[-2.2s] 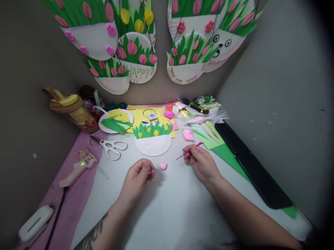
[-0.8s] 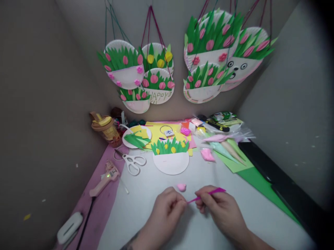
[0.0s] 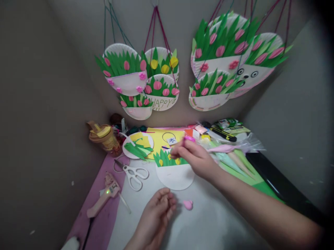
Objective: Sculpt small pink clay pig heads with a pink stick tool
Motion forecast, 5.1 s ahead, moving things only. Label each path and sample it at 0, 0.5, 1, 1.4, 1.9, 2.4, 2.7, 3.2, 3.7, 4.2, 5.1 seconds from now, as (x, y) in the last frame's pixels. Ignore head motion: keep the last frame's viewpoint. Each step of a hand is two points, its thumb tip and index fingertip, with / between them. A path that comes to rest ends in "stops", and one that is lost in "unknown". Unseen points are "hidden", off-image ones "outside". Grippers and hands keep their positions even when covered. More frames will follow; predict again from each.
magenta sculpting tool with a flat blade end: (184, 142) (123, 131) (125, 136) (125, 136) (125, 130) (132, 125) (126, 125) (127, 127) (126, 128) (127, 122) (124, 121)
left hand: (171, 196)/(169, 194) (159, 190)/(159, 193) (160, 189)/(159, 191) (161, 189)/(161, 192) (160, 189)/(160, 192) (161, 188)/(162, 192) (159, 189)/(161, 194) (159, 188)/(160, 193) (160, 187)/(161, 192) (158, 187)/(159, 193) (160, 192)/(158, 191)
right hand: (177, 148)/(175, 155) (124, 134)/(122, 132) (125, 138)/(127, 136) (125, 136)/(127, 137) (126, 134)/(124, 133) (130, 129)/(131, 126) (119, 128)/(121, 126) (120, 131)/(120, 129) (131, 133)/(122, 132) (121, 126)/(122, 124) (120, 123)/(121, 120)

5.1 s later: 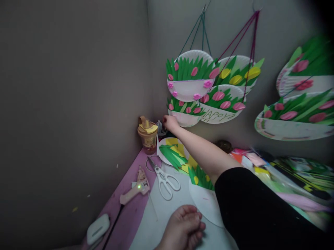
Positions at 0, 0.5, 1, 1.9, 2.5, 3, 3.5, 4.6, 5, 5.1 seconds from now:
magenta sculpting tool with a flat blade end: (164, 121) (232, 123) (242, 243) outside outside outside outside (240, 238) (222, 230) (225, 230)
thin pink stick tool: hidden (201, 139) (196, 213) (194, 214) (195, 198) (194, 196) (194, 195) (186, 192) (188, 195) (189, 195)
small pink clay pig head: hidden outside outside outside outside outside outside (219, 233) stops
left hand: (200, 214)/(193, 210) (193, 206)/(192, 199) (211, 223)/(208, 218) (200, 223)/(200, 225) (204, 200)/(202, 203) (204, 200)/(201, 202) (204, 200)/(200, 201) (195, 194)/(194, 195) (195, 200)/(195, 201) (194, 199)/(195, 200)
right hand: (161, 121)/(162, 119) (218, 128)/(210, 126) (219, 234)/(221, 233) outside outside outside outside (224, 243)/(231, 236) (219, 240)/(217, 227) (221, 242)/(218, 229)

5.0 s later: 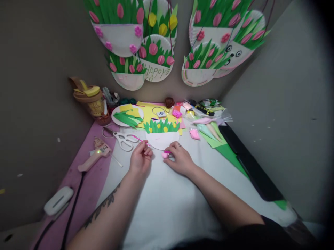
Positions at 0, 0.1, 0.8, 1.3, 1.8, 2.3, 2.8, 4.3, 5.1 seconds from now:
magenta sculpting tool with a flat blade end: (167, 153) (168, 152) (171, 133) (170, 133) (199, 117) (158, 115) (136, 99) (134, 137) (134, 137)
thin pink stick tool: (141, 140) (141, 140) (141, 140) (142, 140) (143, 138) (138, 141) (128, 139) (184, 149) (182, 152)
small pink clay pig head: (165, 156) (166, 155) (169, 136) stops
left hand: (146, 141)/(146, 142) (146, 141)/(146, 142) (145, 141)/(146, 141) (145, 141)/(146, 141) (149, 140)/(150, 143) (144, 141)/(145, 144) (133, 139)/(132, 148) (176, 161)/(176, 165) (180, 163)/(182, 168)
right hand: (166, 159)/(164, 153) (167, 158)/(165, 153) (169, 137)/(168, 133) (169, 137)/(168, 133) (196, 116)/(190, 116) (157, 106)/(155, 108) (129, 98)/(127, 100) (183, 146)/(183, 149) (179, 152)/(180, 158)

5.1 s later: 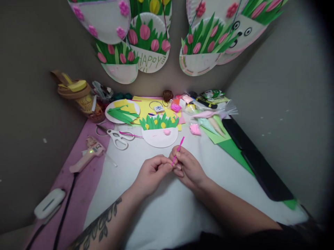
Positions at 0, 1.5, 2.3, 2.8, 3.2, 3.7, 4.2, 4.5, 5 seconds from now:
thin pink stick tool: (178, 151) (177, 162) (183, 155) (145, 165) (144, 168) (167, 156) (177, 159) (183, 164) (180, 169)
black and yellow utility knife: (206, 102) (206, 102) (206, 102) (206, 102) (201, 99) (211, 157) (199, 161) (200, 168) (199, 168)
left hand: (175, 164)/(177, 169) (165, 161)/(166, 161) (154, 157)/(155, 154) (141, 142)/(141, 144) (143, 144)/(144, 147) (170, 155)/(171, 153) (185, 156)/(183, 159) (189, 163)/(186, 168) (187, 165)/(187, 170)
right hand: (174, 152)/(176, 158) (172, 165)/(173, 165) (179, 156)/(175, 155) (193, 116)/(191, 107) (204, 103)/(208, 98) (203, 156)/(200, 142) (202, 170)/(193, 155) (199, 175)/(195, 163) (196, 172)/(194, 162)

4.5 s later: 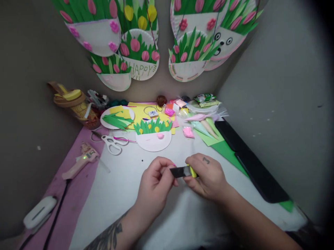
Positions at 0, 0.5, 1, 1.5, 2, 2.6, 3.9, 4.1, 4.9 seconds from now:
thin pink stick tool: (170, 167) (167, 172) (167, 171) (172, 172) (171, 172) (170, 172) (168, 177) (159, 182) (142, 171)
black and yellow utility knife: (188, 171) (187, 171) (187, 170) (192, 175) (190, 173) (190, 173) (193, 175) (201, 163) (193, 101)
left hand: (175, 165)/(173, 171) (174, 168)/(174, 173) (173, 170)/(174, 176) (173, 170)/(174, 174) (171, 172)/(175, 175) (170, 172)/(174, 175) (170, 175)/(175, 179) (170, 175)/(172, 181) (138, 158)/(149, 166)
right hand: (185, 177)/(184, 165) (183, 174)/(183, 165) (183, 172)/(183, 168) (188, 179)/(186, 172) (187, 179)/(185, 171) (186, 177)/(184, 169) (189, 179)/(187, 171) (197, 167)/(193, 163) (191, 103)/(195, 101)

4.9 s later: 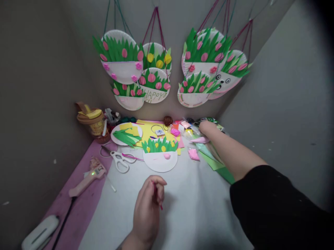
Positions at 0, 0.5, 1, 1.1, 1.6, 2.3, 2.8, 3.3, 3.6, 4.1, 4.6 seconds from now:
thin pink stick tool: (158, 194) (163, 193) (169, 189) (168, 191) (167, 188) (167, 188) (167, 188) (167, 188) (174, 186) (190, 170) (192, 177)
black and yellow utility knife: (199, 124) (210, 133) stops
left hand: (154, 180)/(163, 189) (157, 176)/(164, 183) (148, 186)/(152, 181) (150, 183)/(153, 182) (166, 168)/(165, 175) (166, 171)/(167, 178) (168, 174)/(169, 181) (159, 168)/(157, 168) (155, 166)/(150, 163) (171, 176)/(171, 178) (171, 178)/(172, 178)
right hand: (198, 125)/(201, 124) (164, 196)/(159, 180) (174, 187)/(171, 189) (172, 188)/(169, 191) (172, 176)/(171, 174) (170, 176)/(171, 180) (169, 175)/(164, 173) (166, 186)/(165, 183) (173, 177)/(172, 180) (191, 166)/(192, 168) (190, 176)/(190, 177)

